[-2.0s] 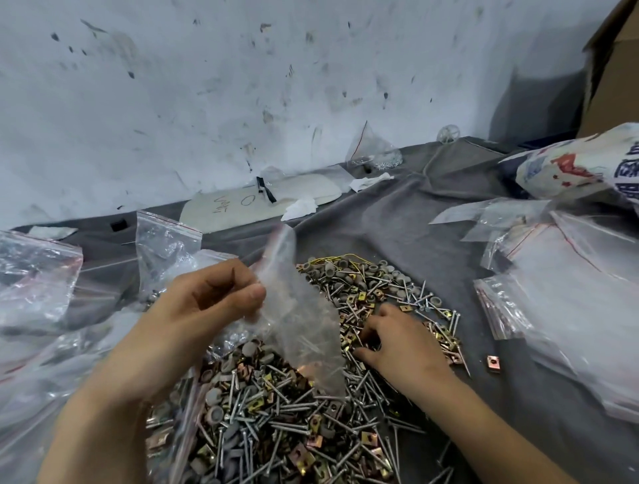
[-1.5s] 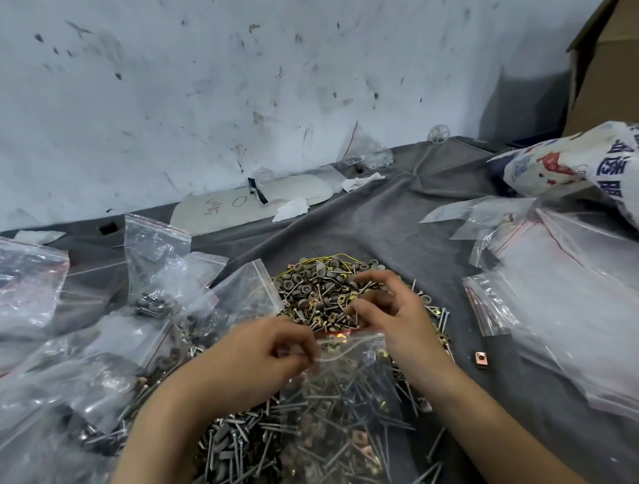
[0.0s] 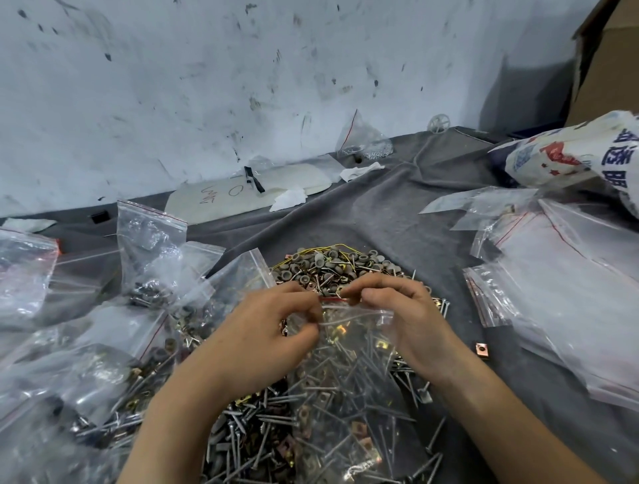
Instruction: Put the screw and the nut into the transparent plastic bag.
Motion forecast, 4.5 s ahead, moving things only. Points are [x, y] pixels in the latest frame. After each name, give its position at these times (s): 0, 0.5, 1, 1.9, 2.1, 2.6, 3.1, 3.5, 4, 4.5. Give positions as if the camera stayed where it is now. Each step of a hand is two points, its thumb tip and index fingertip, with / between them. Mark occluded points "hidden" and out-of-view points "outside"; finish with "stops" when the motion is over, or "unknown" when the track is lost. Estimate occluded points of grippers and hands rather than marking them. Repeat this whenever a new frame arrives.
clear zip bag with red strip: [344, 389] [329, 357] [322, 343] [318, 346] [318, 345] [335, 359] [356, 350] [319, 329] [291, 317] [288, 316]
left hand: [320, 322]/[325, 331] [300, 301]/[306, 309] [284, 288]/[290, 298] [285, 290]/[291, 299] [285, 291]/[291, 300] [308, 306]/[311, 315] [326, 303]/[331, 315] [284, 281]/[291, 284] [245, 273]/[253, 277] [241, 272]/[250, 279]
right hand: [360, 294]/[344, 293] [362, 306]/[359, 304] [349, 327]/[358, 326] [348, 334]/[351, 319] [350, 328]/[347, 320] [367, 274]/[368, 268] [394, 253]/[378, 247] [357, 333]/[361, 327] [351, 358]/[355, 350] [349, 350]/[352, 347]

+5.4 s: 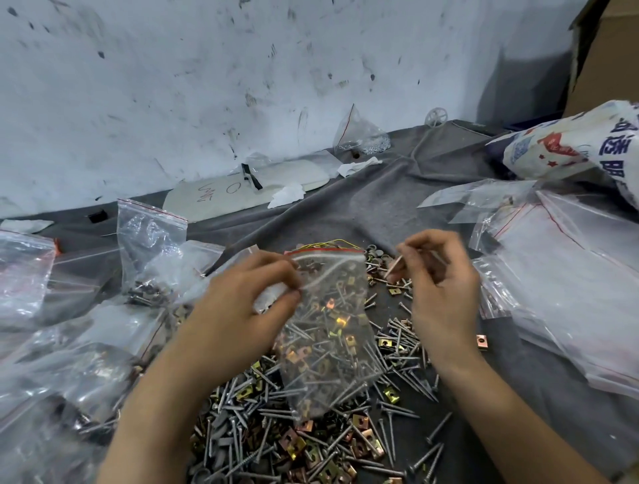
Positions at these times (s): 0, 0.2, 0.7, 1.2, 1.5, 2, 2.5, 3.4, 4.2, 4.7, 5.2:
clear zip bag with red strip: [324, 329] [350, 334] [336, 308] [282, 273] [283, 274] [279, 274] [275, 270] [350, 286] [263, 278] [280, 272] [276, 272]
silver screw: hidden hidden hidden hidden hidden hidden hidden [389, 250] [313, 186] [269, 197] hidden
left hand: [306, 286]/[311, 299] [350, 310]/[355, 320] [314, 272]/[322, 276] [230, 231]/[237, 230] [229, 231]/[237, 230] [227, 235]/[235, 230] [225, 229]/[233, 222] [338, 280]/[341, 289] [217, 234]/[228, 222] [239, 229]/[251, 224] [238, 230]/[251, 225]
right hand: [401, 246]/[406, 245] [405, 245]/[408, 243] [402, 245]/[392, 236] [341, 344]/[349, 341] [343, 343]/[350, 340] [350, 315]/[351, 312] [344, 348]/[348, 342] [415, 242]/[397, 235] [317, 171]/[313, 175] [273, 187]/[262, 187] [316, 216]/[316, 223]

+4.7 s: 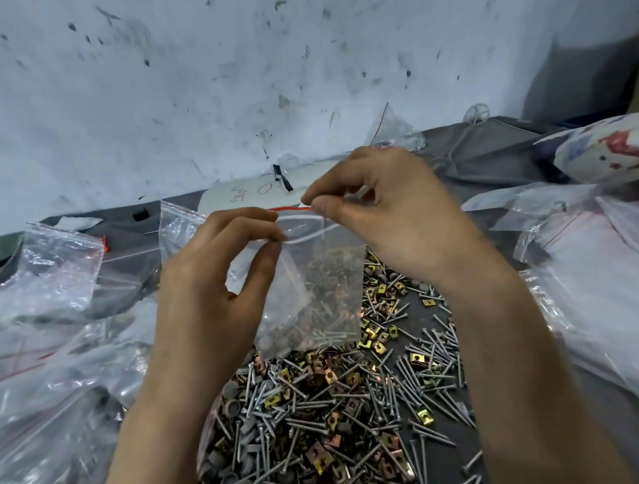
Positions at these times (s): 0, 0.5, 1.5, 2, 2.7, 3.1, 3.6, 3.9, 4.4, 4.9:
brass clip nut: hidden hidden hidden hidden hidden hidden [353, 196] [335, 233] [332, 225] [324, 220]
left hand: [273, 240]/[284, 234] [272, 241]/[284, 236] [285, 246]/[297, 243] [279, 245]/[293, 241] [277, 244]/[291, 240] [281, 247]/[291, 245] [280, 247]/[290, 245] [279, 247]/[291, 243] [277, 239]/[290, 237] [272, 236]/[284, 230]
right hand: [307, 197]/[296, 196] [348, 223]/[348, 231] [307, 193]/[307, 182] [366, 293]/[369, 277] [368, 290]/[361, 284] [359, 227]/[354, 220] [361, 193]/[354, 184] [330, 197]/[322, 192] [375, 283]/[379, 270] [381, 294]/[377, 273]

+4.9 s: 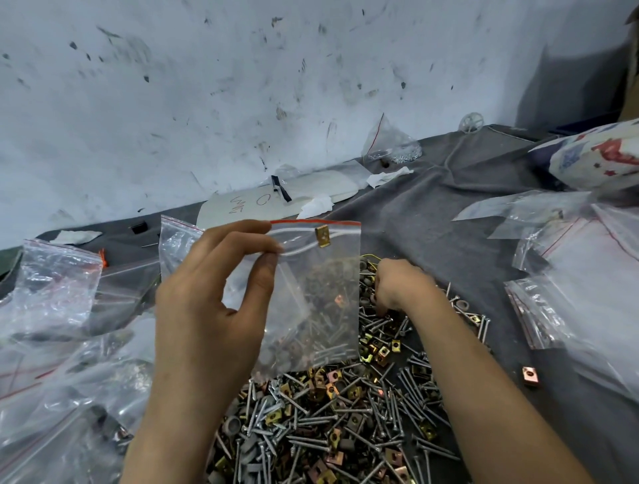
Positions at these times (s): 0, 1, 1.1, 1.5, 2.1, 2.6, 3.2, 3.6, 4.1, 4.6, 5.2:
clear zip bag with red strip: [308, 296] [322, 302] [325, 301] [330, 301] [327, 315] [334, 318] [334, 315] [318, 309] [309, 309] [312, 315] [310, 303]
brass clip nut: hidden [346, 236] [347, 214] [341, 216] [314, 247] [306, 257] [296, 249] [278, 247] [297, 250] [298, 230] hidden
brass clip nut: hidden hidden hidden hidden hidden hidden [309, 249] [333, 213] hidden hidden hidden
left hand: [271, 252]/[283, 246] [288, 262]/[298, 261] [291, 262]/[301, 261] [295, 262]/[305, 261] [313, 254]/[309, 240] [306, 267]/[301, 268] [304, 259]/[294, 264] [274, 256]/[270, 254] [287, 276]/[278, 251] [301, 253]/[295, 225] [273, 248]/[281, 243]
right hand: [381, 305]/[377, 283] [349, 237]/[340, 241] [350, 216]/[343, 216] [334, 219]/[325, 213] [313, 260]/[308, 247] [319, 260]/[305, 253] [304, 265]/[303, 251] [332, 221]/[324, 213] [315, 238]/[305, 227] [291, 233]/[304, 238] [371, 206]/[375, 217]

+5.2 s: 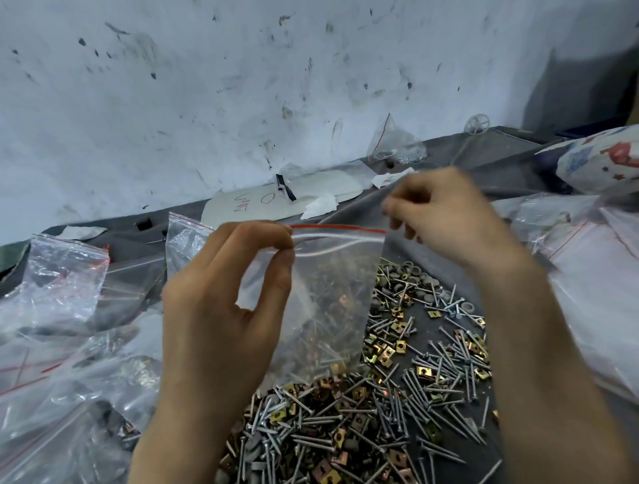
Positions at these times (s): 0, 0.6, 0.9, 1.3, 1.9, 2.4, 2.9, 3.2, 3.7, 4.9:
clear zip bag with red strip: [319, 301] [307, 301] [303, 302] [306, 303] [308, 304] [312, 301] [305, 302] [298, 302] [302, 310] [333, 339]
left hand: [283, 246]/[291, 241] [268, 240]/[278, 236] [264, 241]/[275, 235] [268, 242]/[278, 238] [271, 244]/[281, 239] [278, 247]/[286, 243] [265, 242]/[275, 237] [256, 239]/[267, 238] [259, 237]/[268, 232] [308, 260]/[314, 256]
right hand: [379, 206]/[383, 217] [353, 280]/[346, 281] [344, 294]/[341, 288] [350, 275]/[344, 277] [341, 287]/[342, 284] [334, 203]/[332, 188] [343, 215]/[341, 211] [365, 289]/[366, 291] [417, 359]/[411, 353] [386, 247]/[382, 218]

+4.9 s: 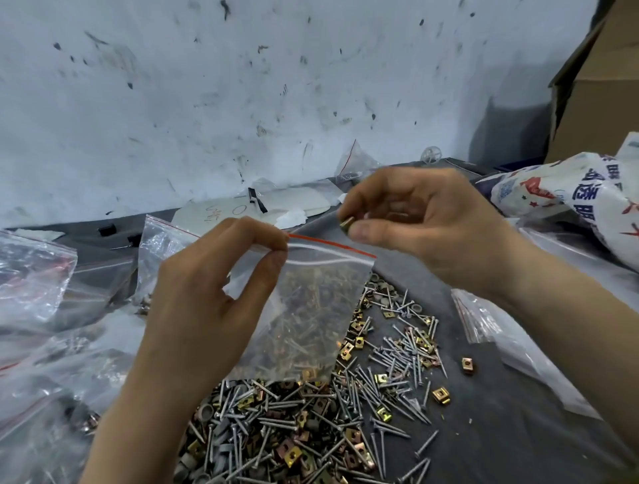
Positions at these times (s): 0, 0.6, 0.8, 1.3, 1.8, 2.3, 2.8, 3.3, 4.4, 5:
clear zip bag with red strip: [300, 311] [316, 322] [321, 324] [332, 331] [334, 334] [338, 340] [347, 340] [337, 341] [335, 363] [308, 367]
brass clip nut: [347, 225] [343, 246] [341, 244] [335, 247] [337, 251] [339, 256] [341, 259] [325, 256] hidden [341, 221]
left hand: [282, 248]/[286, 246] [300, 254]/[306, 257] [324, 260]/[316, 248] [330, 252]/[324, 246] [343, 260]/[334, 250] [348, 270]/[336, 269] [344, 264]/[345, 263] [326, 266]/[330, 257] [337, 290]/[341, 285] [289, 277]/[311, 276]
right hand: [343, 239]/[339, 216] [344, 248]/[343, 239] [354, 252]/[343, 234] [348, 255]/[331, 237] [338, 268]/[337, 240] [338, 268]/[344, 238] [341, 278]/[345, 252] [331, 283]/[333, 256] [332, 289]/[327, 286] [338, 236]/[311, 219]

